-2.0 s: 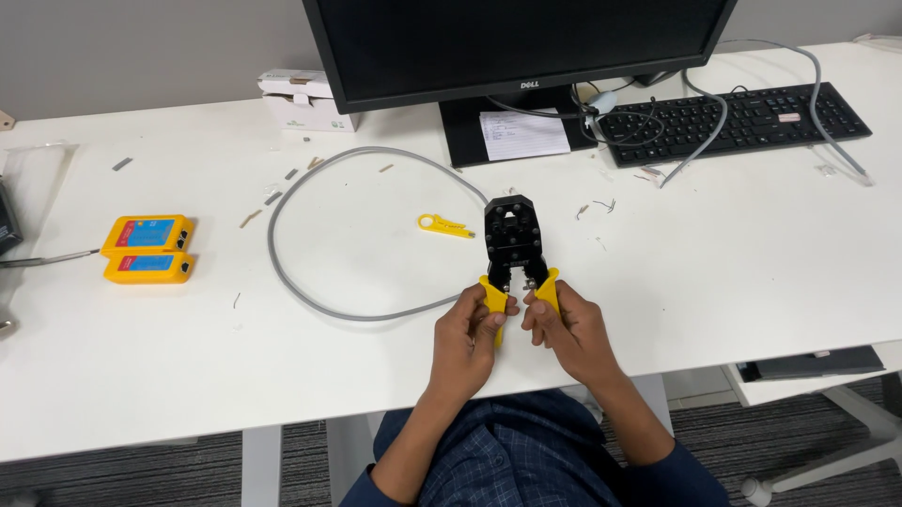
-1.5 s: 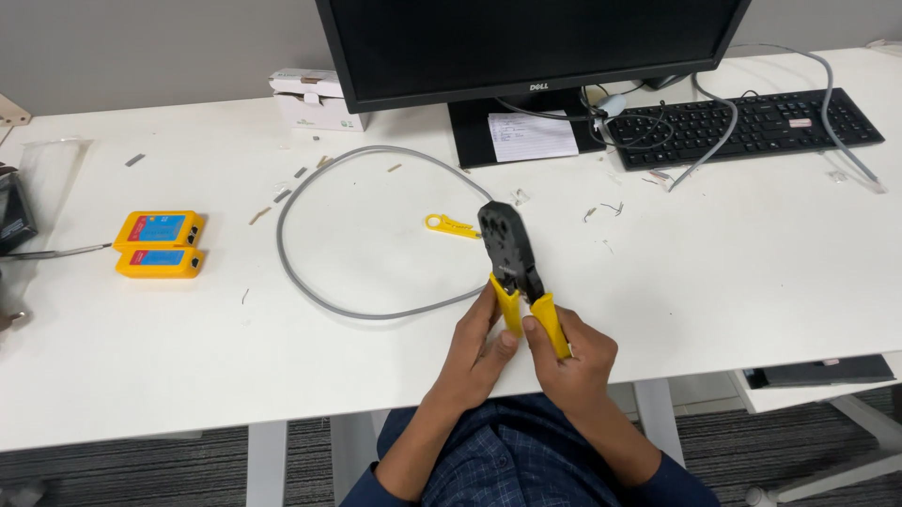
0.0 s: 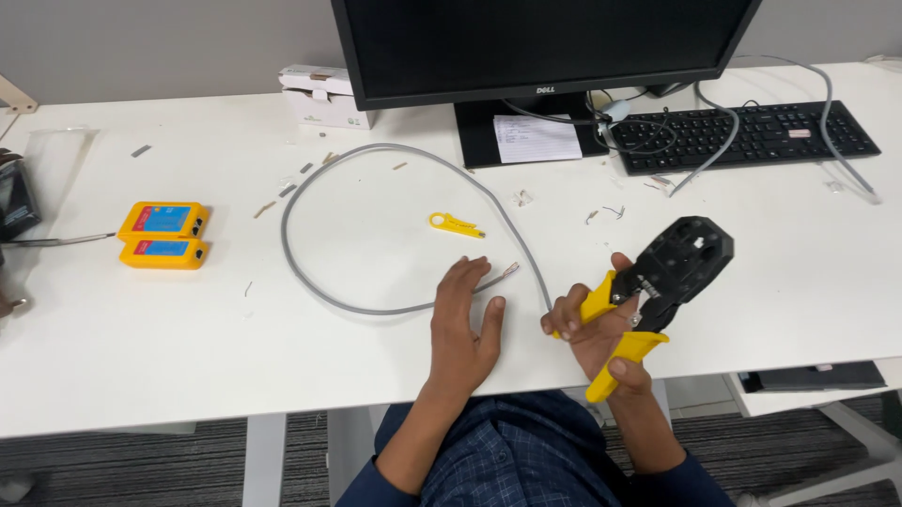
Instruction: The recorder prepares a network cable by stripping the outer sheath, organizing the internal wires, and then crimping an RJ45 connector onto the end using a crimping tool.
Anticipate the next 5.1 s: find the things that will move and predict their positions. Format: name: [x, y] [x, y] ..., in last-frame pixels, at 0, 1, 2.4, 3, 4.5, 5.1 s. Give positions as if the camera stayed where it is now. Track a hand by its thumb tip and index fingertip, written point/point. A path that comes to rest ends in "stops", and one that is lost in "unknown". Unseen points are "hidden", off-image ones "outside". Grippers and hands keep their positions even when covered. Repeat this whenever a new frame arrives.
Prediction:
black crimping tool with yellow handles: [648, 296] [595, 281] [564, 277] stops
small yellow wire stripper: [457, 225] [459, 210] [484, 294] [491, 292] stops
left hand: [501, 298]/[485, 266] [452, 216]/[446, 214] [472, 293]/[473, 301] [492, 301]/[490, 276] [489, 297]/[492, 280] [491, 298]/[480, 283]
right hand: [613, 360]/[613, 257] [593, 310]/[566, 263] [548, 315]/[587, 259] [551, 317]/[603, 258] [512, 306]/[533, 282] [499, 311]/[509, 298]

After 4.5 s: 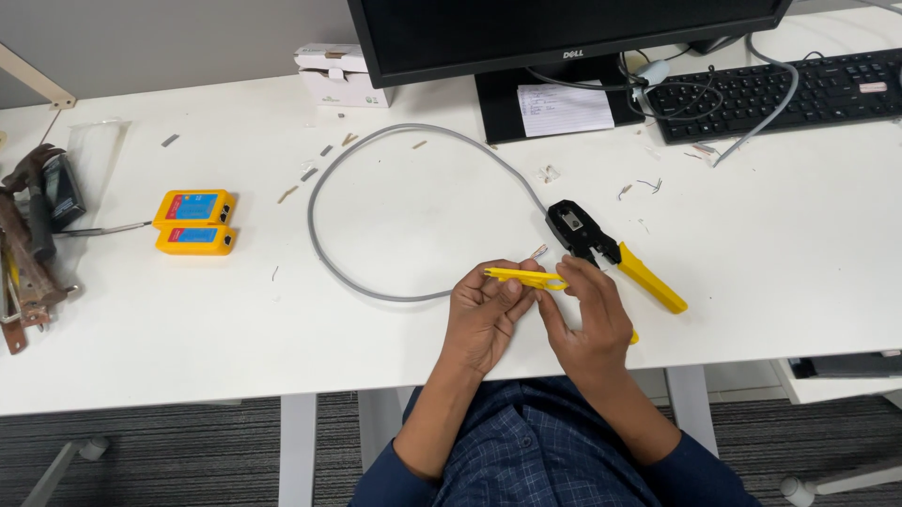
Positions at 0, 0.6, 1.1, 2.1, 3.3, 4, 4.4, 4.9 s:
small yellow wire stripper: [526, 277] [522, 275] [541, 270] [538, 285] [538, 290] [540, 292] [535, 292] [532, 303]
left hand: [515, 281]/[518, 263] [517, 282]/[506, 266] [526, 285]/[522, 267] [527, 290]/[515, 266] [531, 295]/[524, 278] [521, 289]/[518, 275] [508, 286]/[504, 289] [511, 291]/[507, 271]
right hand: [539, 290]/[561, 265] [526, 294]/[537, 282] [529, 297]/[543, 303] [529, 310]/[546, 319] [530, 314]/[545, 322] [529, 315]/[546, 325] [529, 323]/[545, 325] [574, 297]/[571, 336]

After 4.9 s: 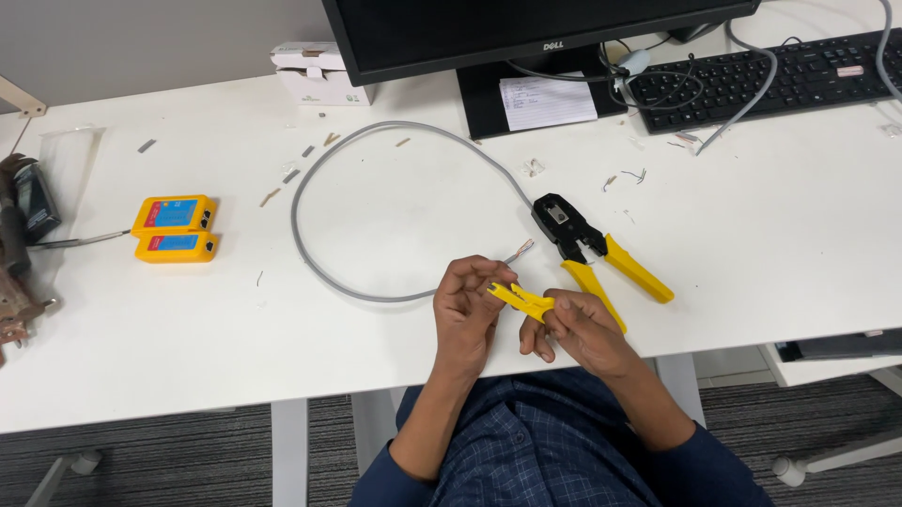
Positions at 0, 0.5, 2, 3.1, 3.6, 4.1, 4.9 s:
small yellow wire stripper: [523, 300] [529, 292] [516, 290] [509, 283] [618, 219] [626, 224] [626, 224]
left hand: [501, 289]/[496, 268] [495, 289]/[503, 273] [490, 287]/[490, 270] [471, 274]/[481, 266] [501, 278]/[488, 250] [513, 287]/[505, 261] [530, 211]/[532, 161]
right hand: [565, 292]/[563, 332] [574, 280]/[570, 320] [528, 311]/[533, 308] [521, 298]/[532, 288] [629, 239]/[636, 230] [595, 290]/[638, 228] [613, 303]/[653, 227]

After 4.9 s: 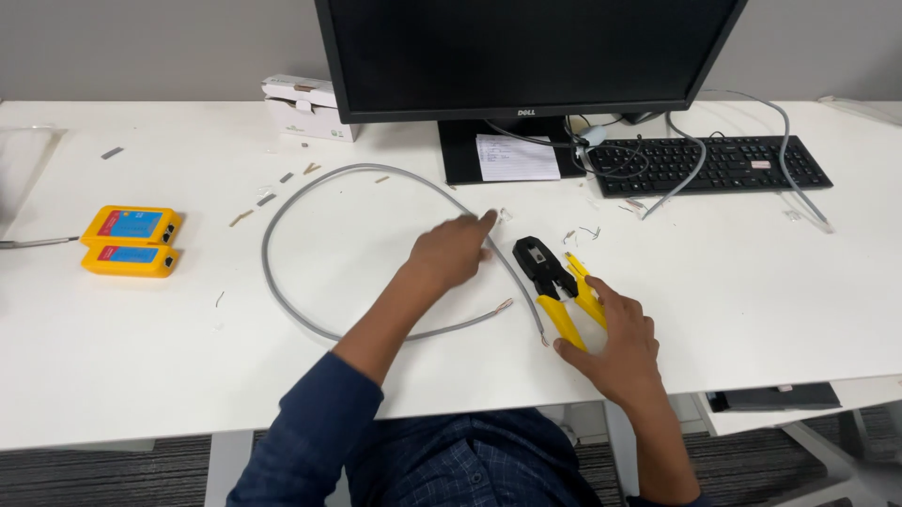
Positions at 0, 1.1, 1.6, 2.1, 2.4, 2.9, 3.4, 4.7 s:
clear RJ45 connector: [502, 215] [471, 306] [433, 343] [436, 340] [429, 325] [441, 334] hidden [364, 279]
clear RJ45 connector: [507, 213] [482, 295] [488, 312] [455, 334] [441, 341] [479, 322] hidden [403, 247]
left hand: [487, 258]/[492, 213] [463, 308]/[469, 294] [392, 298]/[465, 287] [388, 308]/[444, 281] [421, 316]/[445, 291] [436, 316]/[442, 287] [512, 337]/[509, 306] [293, 167]/[248, 143]
right hand: [558, 348]/[593, 282] [480, 327]/[487, 288] [497, 316]/[488, 305] [466, 335]/[457, 319] [472, 335]/[470, 309] [491, 321]/[475, 304] [510, 324]/[476, 312] [327, 161]/[363, 122]

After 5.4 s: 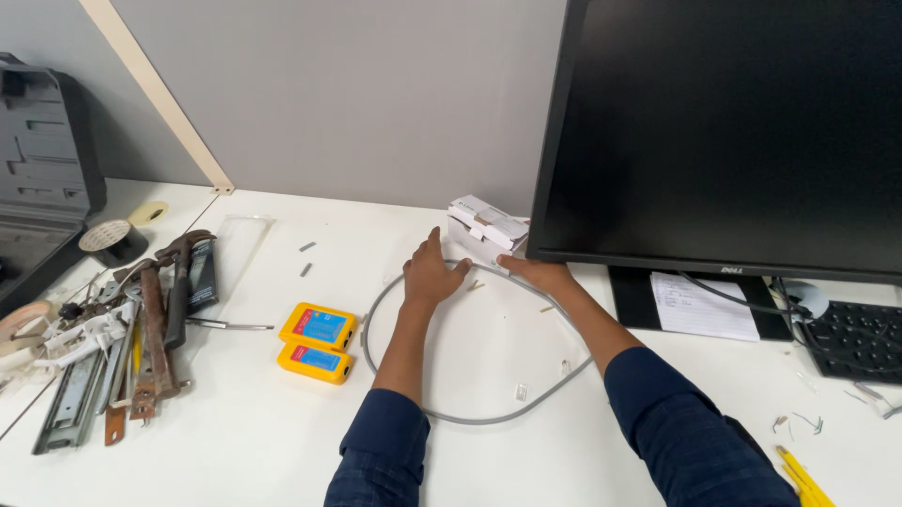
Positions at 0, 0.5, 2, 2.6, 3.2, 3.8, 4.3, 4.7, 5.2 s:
white cardboard connector box: [486, 235] [552, 273] outside outside outside outside outside outside outside
left hand: [468, 266]/[433, 231] [489, 274]/[497, 268] outside/[590, 464] outside/[589, 479] outside/[596, 480] [591, 497]/[586, 463] [589, 500]/[580, 454] [583, 501]/[564, 454] [586, 506]/[587, 473]
right hand: [496, 264]/[524, 229] [546, 293]/[583, 257] outside/[726, 494] outside/[740, 486] outside/[737, 477] [722, 497]/outside outside/[851, 500] outside/[801, 487] [783, 497]/[758, 478]

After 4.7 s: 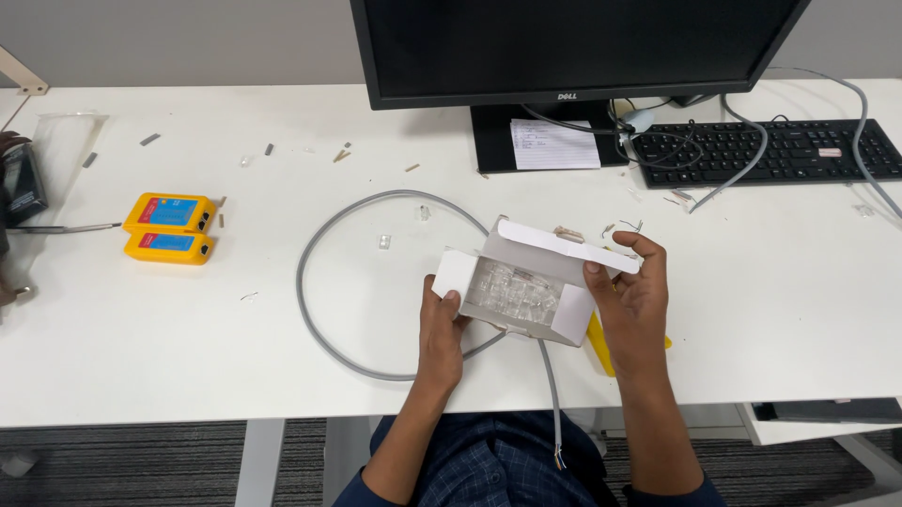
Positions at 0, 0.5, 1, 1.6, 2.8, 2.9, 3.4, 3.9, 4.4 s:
white cardboard connector box: [524, 284] [525, 283] [519, 281] [577, 236] [556, 188] [548, 181] [523, 197] [524, 168] [471, 145]
left hand: [450, 293]/[444, 272] [453, 296]/[460, 278] [449, 294]/[456, 281] [419, 260]/[420, 242] [418, 219]/[428, 207] [417, 218]/[425, 211] [489, 202]/[504, 190] [470, 161]/[455, 139] [420, 157]/[411, 154]
right hand: [590, 262]/[612, 237] [596, 245]/[585, 242] [596, 251]/[582, 249] [651, 216]/[638, 202] [616, 165]/[601, 162] [604, 156]/[590, 158] [543, 151]/[536, 163] [560, 130]/[550, 134] [505, 116]/[500, 115]

